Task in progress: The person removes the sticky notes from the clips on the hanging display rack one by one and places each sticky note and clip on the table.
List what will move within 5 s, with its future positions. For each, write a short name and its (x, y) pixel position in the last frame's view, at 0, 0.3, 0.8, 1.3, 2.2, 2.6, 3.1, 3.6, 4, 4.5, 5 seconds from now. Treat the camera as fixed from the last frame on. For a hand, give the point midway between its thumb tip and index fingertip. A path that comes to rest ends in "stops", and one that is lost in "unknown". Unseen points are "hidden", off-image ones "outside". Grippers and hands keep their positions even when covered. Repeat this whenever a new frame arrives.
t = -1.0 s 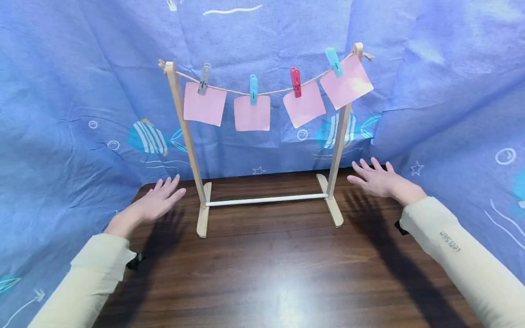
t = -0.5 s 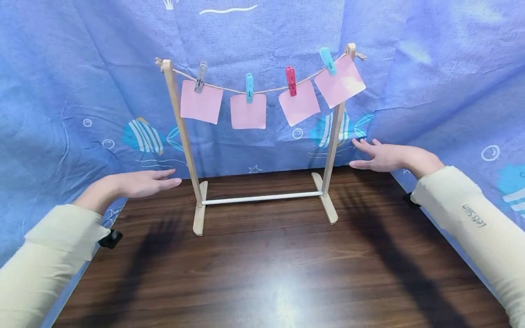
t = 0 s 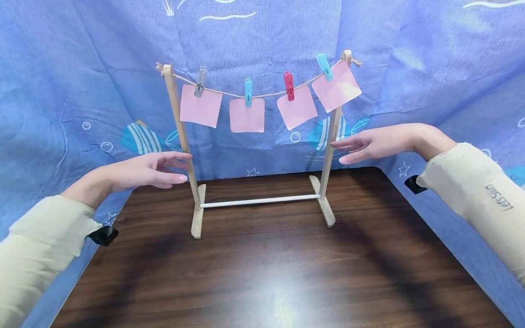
gray clothespin: (200, 82) (200, 82) (200, 82) (200, 82) (200, 82) (200, 82) (198, 86) (196, 90) stops
left hand: (186, 168) (193, 158) (197, 146) (200, 138) (202, 127) (199, 124) (201, 125) (199, 126) (195, 127) stops
right hand: (338, 152) (321, 154) (288, 146) (254, 123) (209, 78) (202, 75) (194, 71) (190, 75) (192, 77) (193, 80) (194, 89)

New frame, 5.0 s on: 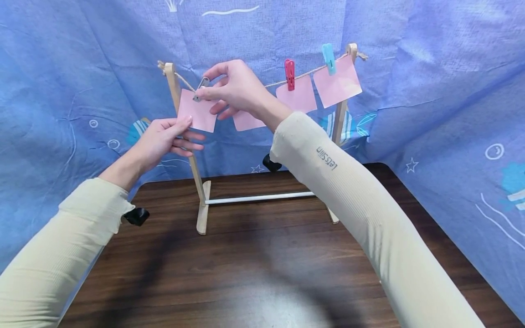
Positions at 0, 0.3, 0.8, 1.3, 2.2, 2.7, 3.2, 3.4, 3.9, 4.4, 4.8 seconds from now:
pink sticky note: (197, 111) (197, 111) (198, 112) (198, 115) (220, 151) (225, 179) (220, 197) (218, 205) (216, 216) stops
gray clothespin: (201, 89) (201, 90) (202, 89) (211, 69) (276, 105) (309, 156) (312, 178) (314, 186) (320, 198) (321, 203) (320, 207)
left hand: (196, 123) (196, 123) (196, 125) (195, 128) (205, 156) (213, 177) (211, 194) (209, 202) (206, 212) stops
right hand: (197, 86) (200, 86) (203, 84) (214, 67) (282, 104) (316, 154) (319, 178) (322, 185) (326, 199) (326, 204) (325, 206)

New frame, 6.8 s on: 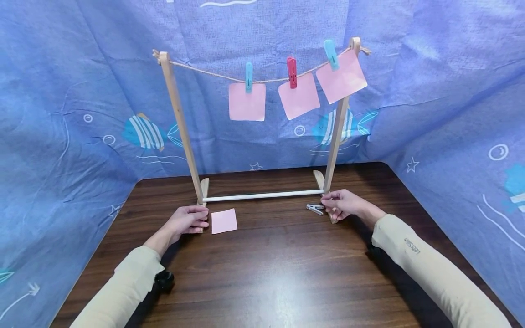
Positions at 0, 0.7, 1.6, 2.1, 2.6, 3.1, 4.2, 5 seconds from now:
left hand: (206, 213) (209, 214) (221, 189) (228, 136) (232, 109) (235, 104) (237, 102) (236, 107)
right hand: (323, 203) (323, 204) (312, 177) (291, 150) (266, 83) (256, 69) (251, 72) (243, 74)

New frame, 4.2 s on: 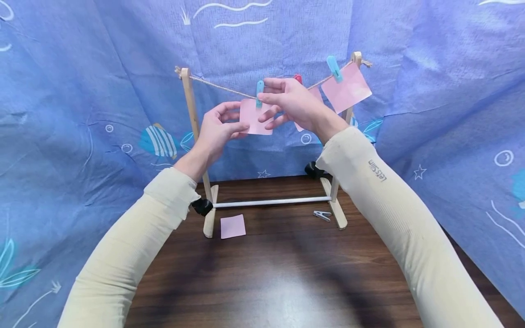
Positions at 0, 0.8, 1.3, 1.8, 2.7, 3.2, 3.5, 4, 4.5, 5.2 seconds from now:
light blue clothespin: (260, 94) (259, 98) (260, 98) stops
right hand: (259, 85) (252, 86) (256, 90) (258, 97) (257, 95) (266, 105) stops

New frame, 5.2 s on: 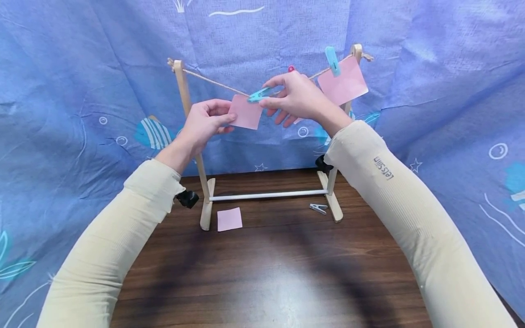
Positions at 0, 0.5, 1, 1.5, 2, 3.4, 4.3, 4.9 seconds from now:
pink sticky note: (244, 112) (247, 108) (250, 105) (254, 106) (245, 118) (237, 197) (229, 226) (225, 248)
light blue clothespin: (258, 95) (260, 92) (262, 88) (269, 81) (286, 100) (306, 174) (312, 206) (320, 219)
left hand: (235, 110) (236, 108) (237, 103) (238, 105) (229, 118) (224, 196) (220, 228) (220, 242)
right hand: (259, 96) (262, 92) (265, 89) (272, 83) (292, 103) (310, 174) (315, 208) (323, 222)

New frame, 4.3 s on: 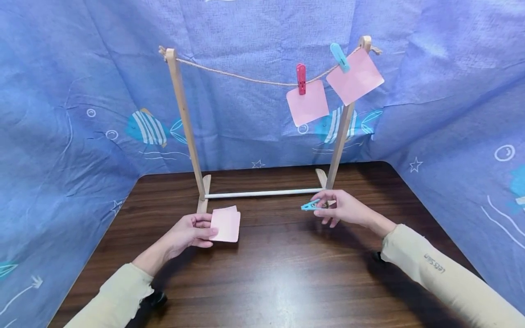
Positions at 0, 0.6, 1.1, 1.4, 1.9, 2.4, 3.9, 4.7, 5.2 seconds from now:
pink sticky note: (225, 226) (221, 248) (221, 244) (222, 243) (220, 246) stops
light blue clothespin: (311, 206) (319, 219) (320, 222) stops
left hand: (216, 228) (215, 242) (213, 241) (213, 243) (212, 249) (212, 250) (210, 239) (214, 226) (223, 210)
right hand: (314, 208) (322, 222) (324, 226) (324, 226) (325, 226) (323, 224) (325, 219) (323, 207) (317, 191)

